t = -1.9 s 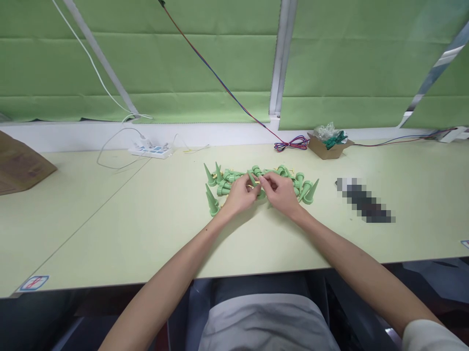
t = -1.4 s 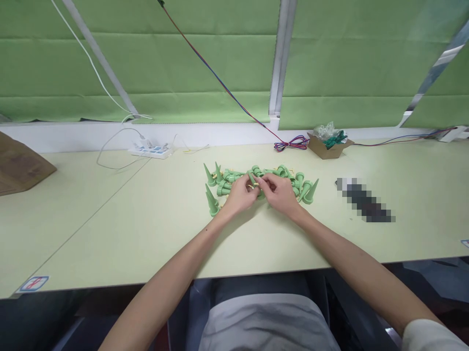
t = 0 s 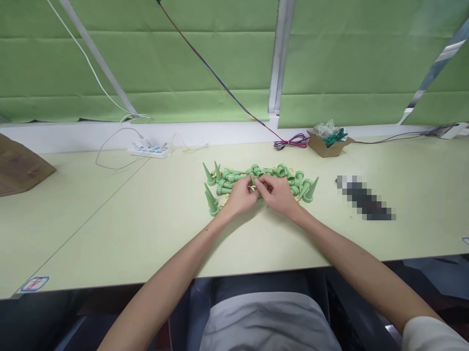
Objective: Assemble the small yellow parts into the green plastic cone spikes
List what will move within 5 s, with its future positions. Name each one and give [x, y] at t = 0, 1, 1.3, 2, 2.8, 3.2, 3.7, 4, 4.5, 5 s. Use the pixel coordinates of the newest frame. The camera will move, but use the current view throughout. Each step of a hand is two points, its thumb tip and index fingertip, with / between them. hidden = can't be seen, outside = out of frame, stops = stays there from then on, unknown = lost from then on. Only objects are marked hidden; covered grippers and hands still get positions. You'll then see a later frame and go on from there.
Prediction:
left hand: [259, 190]/[262, 189] [258, 184]/[255, 182] [257, 183]/[253, 180] [256, 184]/[254, 181] [257, 186]/[257, 185] [257, 186]/[258, 186] stops
right hand: [256, 182]/[260, 192] [260, 178]/[264, 187] [259, 179]/[265, 188] [261, 181]/[266, 189] [261, 181]/[266, 188] [262, 181]/[266, 189] [260, 180]/[266, 188] [260, 183]/[268, 188] [260, 183]/[269, 189] [258, 181]/[264, 190]

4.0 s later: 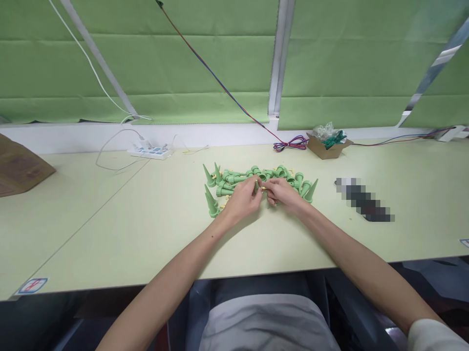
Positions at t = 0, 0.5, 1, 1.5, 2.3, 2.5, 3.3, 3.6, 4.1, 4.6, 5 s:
green plastic cone spike: [256, 187] [256, 186] [255, 185] [259, 187] [262, 185] [261, 184] [265, 190] [266, 191] stops
left hand: [260, 189]/[263, 190] [260, 189]/[264, 190] [260, 187]/[262, 188] [260, 190]/[265, 191] [257, 186]/[261, 179] [257, 178]/[256, 178] [265, 178]/[259, 179] [265, 178]/[258, 179] [265, 179]/[257, 179] [264, 181]/[258, 180] [265, 182]/[259, 180]
right hand: [260, 184]/[268, 189] [260, 185]/[269, 191] [258, 183]/[264, 191] [261, 183]/[267, 190] [264, 173]/[270, 182] stops

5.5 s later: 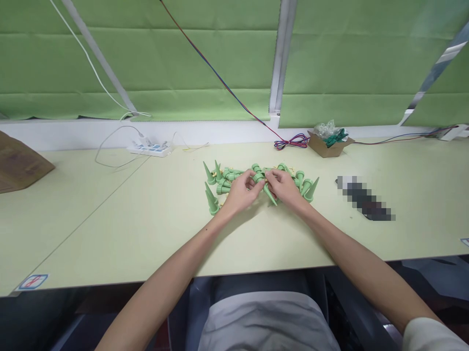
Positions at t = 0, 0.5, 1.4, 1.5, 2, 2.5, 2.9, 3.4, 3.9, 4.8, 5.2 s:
green plastic cone spike: [268, 192] [268, 192] [266, 191] [266, 191] [266, 190] [265, 186] [263, 181] [264, 179] stops
left hand: [266, 181]/[260, 178] [267, 181]/[260, 178] [267, 184]/[262, 183] [267, 185]/[262, 183] [265, 184]/[263, 181] [264, 184]/[265, 181] [263, 183]/[263, 171] [263, 183]/[257, 168] [267, 182]/[261, 189] [260, 173]/[264, 188] [261, 172]/[266, 189]

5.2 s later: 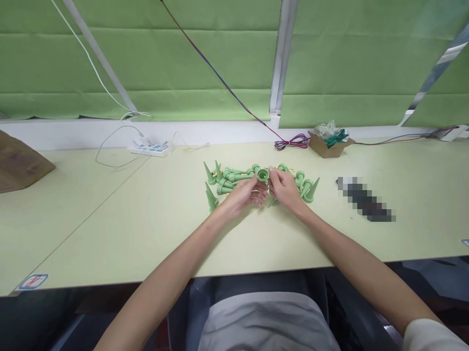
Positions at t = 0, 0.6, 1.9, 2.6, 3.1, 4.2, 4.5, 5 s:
left hand: [262, 172]/[267, 189] [266, 178]/[264, 183] [269, 182]/[264, 187] [268, 184]/[267, 184] [266, 184]/[264, 186] [266, 185]/[267, 184] [264, 184]/[265, 183] [265, 183]/[263, 180]

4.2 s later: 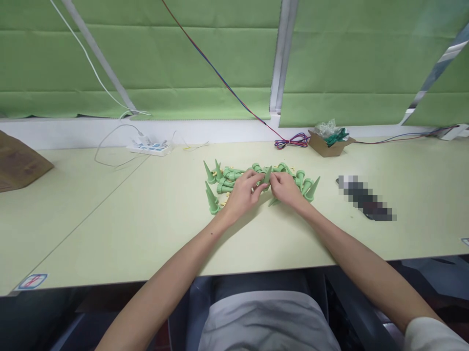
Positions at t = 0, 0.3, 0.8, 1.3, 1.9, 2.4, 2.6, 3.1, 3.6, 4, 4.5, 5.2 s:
left hand: [266, 184]/[268, 183] [264, 183]/[266, 182] [265, 182]/[263, 179] [269, 180]/[257, 182] [271, 179]/[259, 191] [270, 181]/[262, 189] [265, 180]/[265, 186] [264, 172]/[264, 187] [268, 174]/[264, 186] stops

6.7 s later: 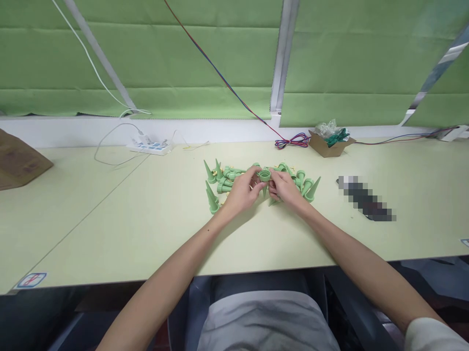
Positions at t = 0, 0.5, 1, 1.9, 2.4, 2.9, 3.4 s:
left hand: [265, 183]/[265, 175] [271, 181]/[264, 176] [260, 165]/[262, 178] [261, 168]/[265, 188] [265, 171]/[269, 186] [268, 175]/[269, 183] [270, 179]/[269, 192]

